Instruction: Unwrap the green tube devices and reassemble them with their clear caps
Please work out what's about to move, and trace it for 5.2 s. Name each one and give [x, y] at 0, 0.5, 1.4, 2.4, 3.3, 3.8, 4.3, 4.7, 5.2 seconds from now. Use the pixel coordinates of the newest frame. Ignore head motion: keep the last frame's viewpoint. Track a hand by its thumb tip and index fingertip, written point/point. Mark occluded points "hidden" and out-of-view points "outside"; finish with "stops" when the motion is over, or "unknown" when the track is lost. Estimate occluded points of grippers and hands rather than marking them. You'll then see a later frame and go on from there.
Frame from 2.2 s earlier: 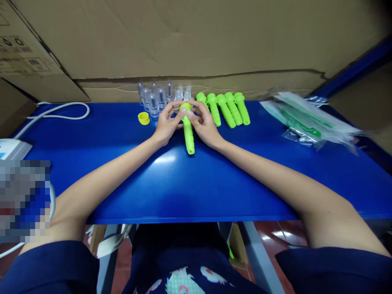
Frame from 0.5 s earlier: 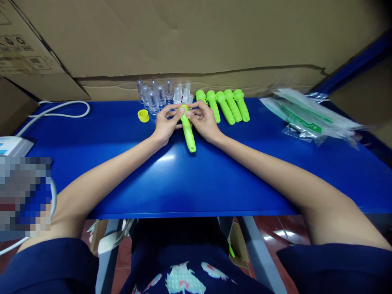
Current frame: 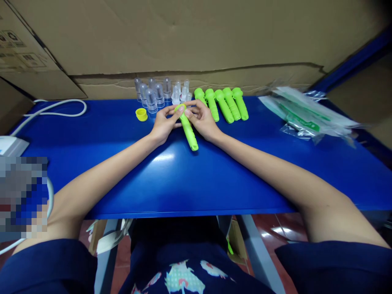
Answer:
left hand: [185, 106]/[182, 108] [184, 104]/[182, 107] [185, 104]/[181, 109] [185, 106]/[174, 111] [184, 106]/[172, 111] [184, 105]/[173, 110] [184, 105]/[181, 108] stops

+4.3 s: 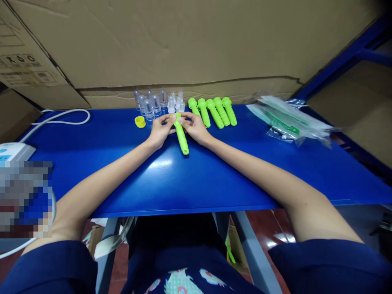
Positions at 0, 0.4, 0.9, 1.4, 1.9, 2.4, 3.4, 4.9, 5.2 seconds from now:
green tube device: [181, 135] [180, 135] [181, 135] [182, 135] [183, 135] [182, 135] [182, 135] [183, 125] [185, 125]
yellow plastic ring: [178, 114] [176, 114] [177, 113] [177, 113] [176, 113] [177, 113] [176, 115] [180, 103] [181, 104]
left hand: [179, 113]/[176, 116] [178, 113]/[174, 114] [178, 113]/[174, 115] [179, 114]/[172, 116] [178, 114]/[171, 117] [179, 115]/[171, 116] [179, 114]/[172, 117] [180, 114]/[175, 108] [183, 117]/[180, 105]
right hand: [176, 119]/[173, 118] [177, 119]/[176, 116] [178, 118]/[176, 114] [179, 118]/[178, 115] [178, 119]/[179, 116] [177, 119]/[178, 114] [177, 119]/[177, 116] [173, 123]/[179, 100] [172, 123]/[181, 99]

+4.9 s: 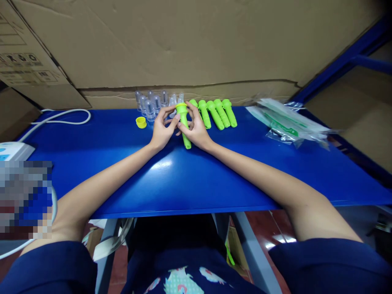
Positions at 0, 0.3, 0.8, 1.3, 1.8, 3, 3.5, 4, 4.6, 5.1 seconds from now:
left hand: [182, 115]/[176, 109] [184, 118]/[181, 106] [182, 118]/[180, 109] [184, 120]/[181, 110] [186, 121]/[179, 110] [183, 119]/[177, 109] [186, 120]/[176, 112] [186, 122]/[178, 117] [186, 120]/[175, 115] [184, 119]/[180, 114]

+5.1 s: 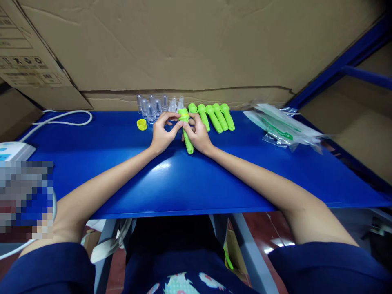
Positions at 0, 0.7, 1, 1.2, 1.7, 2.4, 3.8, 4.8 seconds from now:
green tube device: [186, 131] [184, 130] [185, 130] [186, 131] [185, 130] [185, 136] [189, 125] [191, 117]
left hand: [185, 122]/[180, 117] [182, 121]/[177, 116] [182, 120]/[177, 116] [183, 120]/[179, 117] [180, 119]/[178, 115] [183, 120]/[177, 116] [176, 125]/[181, 122] [177, 126]/[183, 125]
right hand: [182, 122]/[184, 116] [182, 121]/[185, 113] [177, 125]/[186, 113] [179, 124]/[185, 115] [177, 125]/[187, 114] [177, 125]/[184, 118] [187, 124]/[186, 117] [189, 130]/[189, 121]

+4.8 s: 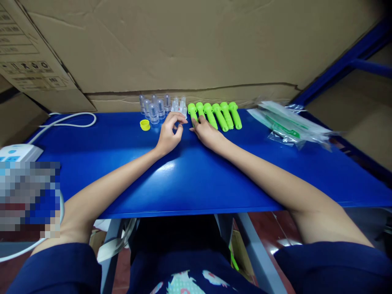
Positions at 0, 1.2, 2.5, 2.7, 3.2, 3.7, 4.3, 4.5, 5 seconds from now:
green tube device: [202, 112] [207, 110] [185, 127] [183, 126] [182, 131] [184, 126] stops
yellow plastic ring: [145, 123] [145, 125] [167, 114] [167, 116] [158, 113] [160, 116] [161, 119] [162, 118] [163, 116]
left hand: [180, 126]/[186, 124] [152, 122]/[140, 121] [166, 105]/[164, 111] [169, 109]/[168, 108] [168, 107]/[160, 109] [166, 106]/[171, 111] [162, 108]/[169, 108] [164, 104]/[173, 110] [167, 108]/[172, 106]
right hand: [192, 129]/[192, 121] [206, 107]/[208, 103] [183, 130]/[183, 121] [183, 131]/[184, 124] [183, 135]/[183, 128] [185, 130]/[184, 124] stops

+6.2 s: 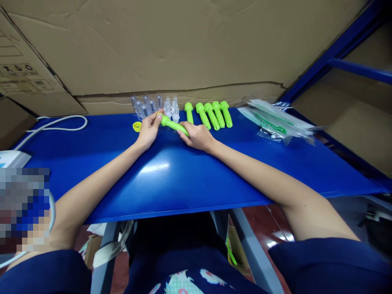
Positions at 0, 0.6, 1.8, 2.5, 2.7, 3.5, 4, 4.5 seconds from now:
green tube device: [176, 127] [174, 127] [172, 127] [182, 138] [182, 139] [183, 136] stops
yellow plastic ring: [160, 115] [159, 117] hidden hidden [170, 119] [173, 116] stops
left hand: [164, 113]/[166, 110] [162, 114]/[164, 110] [170, 123]/[165, 112] [180, 131]/[180, 112] [180, 130]/[177, 109] [180, 130]/[176, 116] [181, 129]/[171, 118] [182, 129]/[168, 121]
right hand: [178, 132]/[178, 125] [177, 132]/[179, 125] [175, 133]/[174, 130] [172, 141]/[172, 110] [174, 139]/[171, 114] [175, 137]/[173, 112] [175, 137]/[171, 109] [175, 137]/[172, 112]

